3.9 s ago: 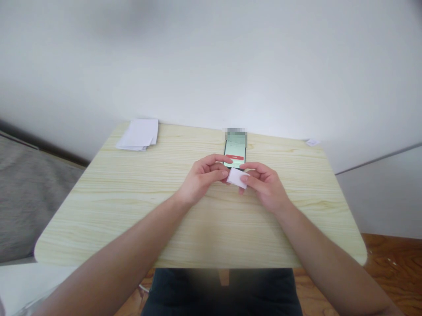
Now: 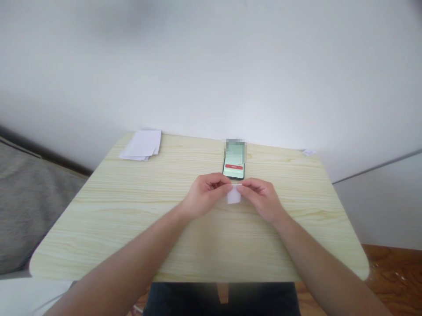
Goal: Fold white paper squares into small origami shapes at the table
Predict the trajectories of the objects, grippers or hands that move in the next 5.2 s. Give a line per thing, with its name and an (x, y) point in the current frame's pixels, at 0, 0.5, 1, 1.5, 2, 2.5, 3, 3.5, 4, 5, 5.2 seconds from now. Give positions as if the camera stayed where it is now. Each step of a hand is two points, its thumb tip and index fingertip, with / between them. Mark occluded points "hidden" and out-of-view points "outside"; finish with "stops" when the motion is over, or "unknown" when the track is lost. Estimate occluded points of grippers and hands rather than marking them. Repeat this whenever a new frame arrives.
folded white paper: (234, 194) (233, 188) (232, 185) (239, 184) (240, 193) (243, 193) (239, 189) (238, 188) (236, 194) (228, 209) (227, 209)
left hand: (234, 187)/(232, 190) (231, 181)/(229, 186) (229, 178)/(227, 183) (235, 189)/(228, 195) (234, 191)/(237, 185) (235, 195)/(235, 189) (234, 191)/(233, 187) (237, 193)/(236, 192) (236, 197)/(234, 197) (215, 232)/(227, 217) (214, 230)/(226, 217)
right hand: (239, 188)/(236, 191) (238, 189)/(235, 194) (239, 187)/(237, 193) (247, 179)/(245, 183) (245, 184)/(244, 188) (245, 185)/(244, 180) (239, 193)/(240, 192) (237, 192)/(241, 192) (238, 197)/(240, 198) (229, 208)/(228, 208) (228, 207)/(229, 209)

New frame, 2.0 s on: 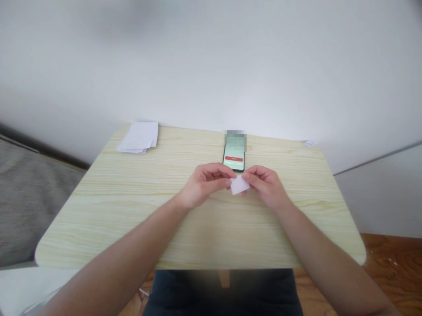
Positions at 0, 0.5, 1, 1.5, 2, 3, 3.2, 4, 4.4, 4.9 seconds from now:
folded white paper: (240, 184) (243, 184) (239, 180) (238, 179) (236, 186) (228, 200) stops
left hand: (234, 182)/(237, 176) (235, 186)/(235, 180) (234, 182)/(233, 178) (237, 185)/(236, 183) (236, 188)/(234, 189) (215, 223)/(227, 208) stops
right hand: (245, 175)/(245, 179) (245, 176)/(245, 172) (239, 184)/(240, 183) (237, 183)/(241, 183) (238, 188)/(241, 189) (229, 200)/(228, 200) stops

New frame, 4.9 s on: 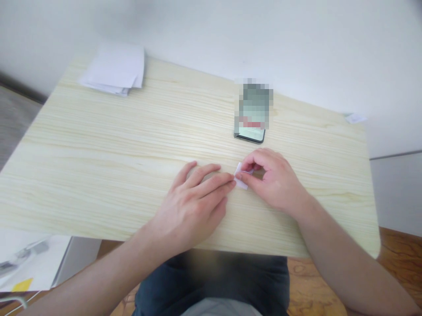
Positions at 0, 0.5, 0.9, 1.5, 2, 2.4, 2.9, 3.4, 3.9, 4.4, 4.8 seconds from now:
folded white paper: (241, 176) (242, 176) (245, 177) (247, 178) (254, 166) (262, 170) (252, 165) (257, 167) (257, 168) (255, 162) (257, 161)
left hand: (221, 199)/(239, 187) (222, 198)/(238, 189) (223, 199)/(237, 186) (244, 176)/(243, 164) (258, 169)/(248, 172) (248, 172)/(260, 163) (249, 161)/(244, 157) (252, 162)/(252, 159) (248, 166)/(249, 166) (254, 161)/(246, 164) (250, 159)/(248, 162)
right hand: (240, 175)/(242, 174) (250, 172)/(239, 173) (255, 174)/(241, 163) (257, 178)/(254, 173) (260, 165)/(263, 150) (265, 165)/(270, 157) (257, 168)/(259, 160) (262, 164)/(262, 161) (260, 167)/(262, 163) (260, 164)/(263, 155) (260, 161)/(261, 155)

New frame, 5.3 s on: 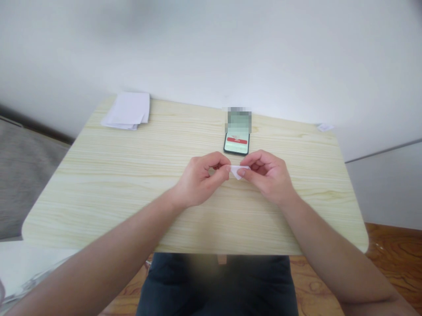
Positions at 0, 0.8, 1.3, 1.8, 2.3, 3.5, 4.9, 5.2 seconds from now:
folded white paper: (239, 171) (238, 173) (236, 175) (237, 174) (237, 174) (236, 162) (236, 169) (233, 172)
left hand: (231, 168)/(230, 173) (236, 172)/(233, 174) (233, 173)/(232, 176) (234, 170)/(231, 174) (233, 169)/(227, 177) (237, 168)/(237, 160) (234, 167)/(229, 166) (235, 165)/(237, 165)
right hand: (240, 172)/(243, 166) (240, 171)/(239, 171) (237, 173)/(237, 174) (239, 171)/(240, 173) (239, 171)/(238, 172) (238, 168)/(238, 160) (235, 169)/(238, 170) (235, 171)/(234, 176)

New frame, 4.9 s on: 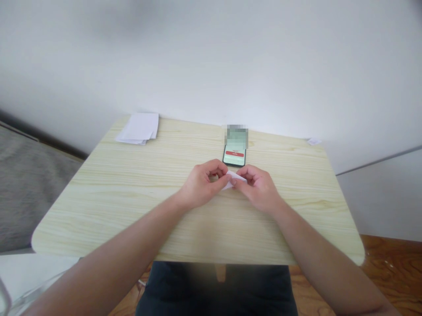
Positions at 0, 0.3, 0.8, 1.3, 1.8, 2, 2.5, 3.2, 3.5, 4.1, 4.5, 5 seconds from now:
left hand: (232, 177)/(227, 177) (232, 175)/(234, 176) (232, 179)/(232, 173) (232, 187)/(234, 175) (233, 189)/(234, 176) (232, 188)/(234, 176) (230, 184)/(230, 176) (233, 183)/(234, 176) (232, 178)/(233, 174) (229, 176)/(227, 173) stops
right hand: (232, 180)/(235, 181) (232, 181)/(232, 186) (233, 178)/(234, 184) (235, 175)/(234, 179) (235, 175)/(234, 175) (235, 176)/(235, 169) (233, 179)/(235, 168) (237, 176)/(237, 174) (234, 186)/(236, 174) (237, 177)/(237, 175) (236, 176)/(241, 176) (235, 177)/(242, 177)

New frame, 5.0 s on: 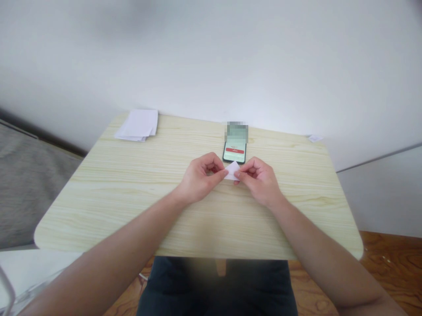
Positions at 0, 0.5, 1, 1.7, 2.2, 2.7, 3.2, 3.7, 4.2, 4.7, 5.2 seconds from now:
left hand: (229, 173)/(223, 172) (231, 174)/(227, 171) (230, 173)/(226, 170) (231, 175)/(230, 167) (233, 177)/(231, 180) (234, 176)/(231, 179) (233, 175)/(231, 180) (232, 176)/(230, 179) (230, 173)/(226, 178) (228, 168)/(222, 175) (227, 167)/(222, 175)
right hand: (235, 173)/(242, 173) (232, 176)/(233, 177) (235, 175)/(233, 179) (236, 177)/(235, 179) (237, 176)/(239, 181) (236, 176)/(238, 181) (236, 175)/(237, 181) (235, 178)/(235, 179) (236, 175)/(239, 180) (239, 169)/(244, 178) (240, 169)/(242, 176)

